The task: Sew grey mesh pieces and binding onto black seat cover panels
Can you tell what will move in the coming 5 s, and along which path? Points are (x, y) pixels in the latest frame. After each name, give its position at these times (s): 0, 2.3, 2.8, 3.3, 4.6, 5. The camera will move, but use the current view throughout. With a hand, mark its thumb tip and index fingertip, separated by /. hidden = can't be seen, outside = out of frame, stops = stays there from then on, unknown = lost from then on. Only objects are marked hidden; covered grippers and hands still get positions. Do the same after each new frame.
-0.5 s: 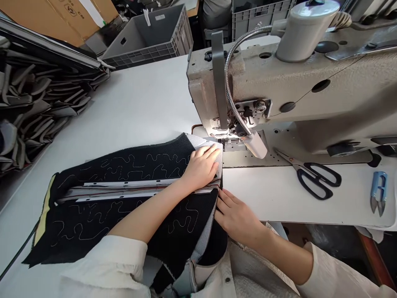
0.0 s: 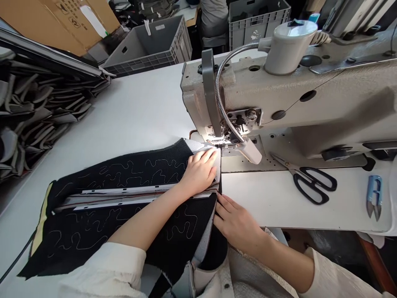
black seat cover panel with grey mesh: (130, 199) (137, 178) (123, 187) (117, 191) (137, 199) (141, 188)
left hand: (214, 167)/(218, 152) (210, 163)/(215, 152) (210, 166)/(216, 153) (210, 166)/(216, 155) (212, 181)/(217, 171) (212, 167)/(218, 165)

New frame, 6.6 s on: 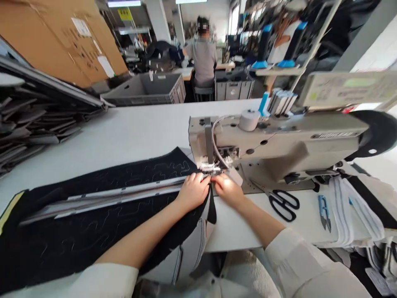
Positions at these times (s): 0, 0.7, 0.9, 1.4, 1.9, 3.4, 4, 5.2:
black seat cover panel with grey mesh: (115, 207) (124, 200) (117, 201) (121, 199) (115, 198) (152, 187) (148, 191) (132, 194)
left hand: (207, 185)/(210, 177) (207, 186)/(209, 183) (205, 187)/(208, 181) (202, 185)/(205, 181) (202, 185)/(205, 180) (203, 204)/(207, 183) (200, 199)/(207, 182) (204, 195)/(208, 179)
right hand: (218, 182)/(212, 180) (218, 183)/(211, 178) (215, 185)/(208, 178) (214, 184)/(207, 179) (214, 184)/(207, 180) (210, 222)/(208, 222) (211, 222)/(205, 222) (218, 185)/(210, 176)

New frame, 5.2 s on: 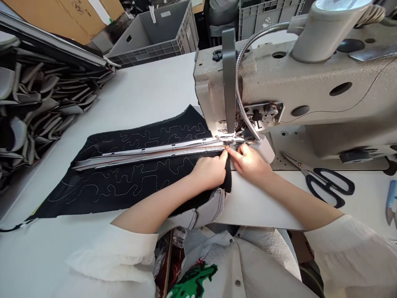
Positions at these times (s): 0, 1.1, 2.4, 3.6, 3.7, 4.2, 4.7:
black seat cover panel with grey mesh: (143, 164) (156, 158) (162, 144) (161, 143) (160, 143) (163, 146) (167, 151)
left hand: (219, 167)/(224, 149) (214, 181)/(225, 156) (218, 160)/(227, 152) (217, 158)/(225, 153) (218, 158)/(225, 151) (213, 157)/(221, 155) (207, 161)/(218, 150)
right hand: (236, 157)/(227, 147) (233, 213)/(222, 204) (220, 178)/(211, 176) (208, 198)/(209, 169) (206, 193)/(209, 168) (208, 191)/(210, 167) (212, 182)/(208, 167)

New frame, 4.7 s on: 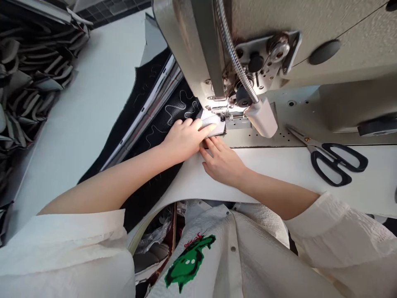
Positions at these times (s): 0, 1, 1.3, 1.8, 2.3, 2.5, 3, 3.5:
black seat cover panel with grey mesh: (152, 128) (138, 141) (131, 156) (131, 165) (120, 183) (98, 199) (114, 199) (3, 194)
left hand: (199, 140)/(212, 128) (204, 128)/(219, 123) (206, 129)/(218, 125) (208, 126)/(212, 127) (196, 151)/(197, 153) (165, 189)/(174, 186) (114, 172)/(101, 171) (42, 208)/(44, 207)
right hand: (205, 162)/(201, 147) (198, 161)/(195, 147) (200, 160)/(195, 152) (201, 164)/(196, 162) (202, 169)/(198, 168) (193, 171)/(188, 171) (183, 166)/(186, 171) (190, 171)/(182, 176)

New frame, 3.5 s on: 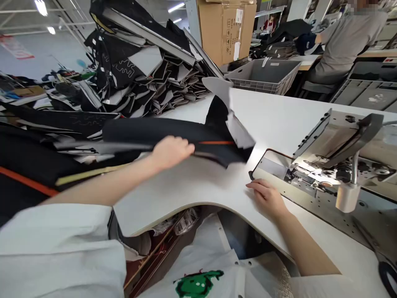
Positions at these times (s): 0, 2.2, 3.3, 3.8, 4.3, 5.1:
black seat cover panel with grey mesh: (183, 137) (206, 162) (229, 153) (223, 143) (227, 153) (240, 147)
left hand: (185, 151)/(182, 151) (198, 157)/(190, 148) (255, 167)/(276, 169) (244, 159)/(247, 156) (262, 177)/(265, 177) (278, 179)/(286, 174)
right hand: (257, 189)/(247, 189) (240, 203)/(234, 186) (229, 203)/(225, 185) (257, 176)/(251, 166) unknown

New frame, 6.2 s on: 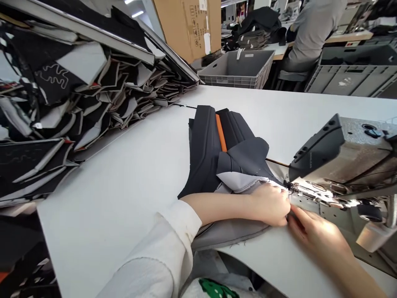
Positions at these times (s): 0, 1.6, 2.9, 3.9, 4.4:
black seat cover panel with grey mesh: (223, 170) (214, 195) (225, 180) (219, 178) (231, 168)
left hand: (285, 215)/(281, 206) (280, 237)/(275, 233) (288, 231)/(285, 226) (271, 212)/(276, 197) (279, 201)/(285, 194)
right hand: (293, 219)/(287, 209) (285, 225)/(277, 220) (285, 220)/(274, 203) (288, 219)/(278, 205) (294, 212)/(287, 199)

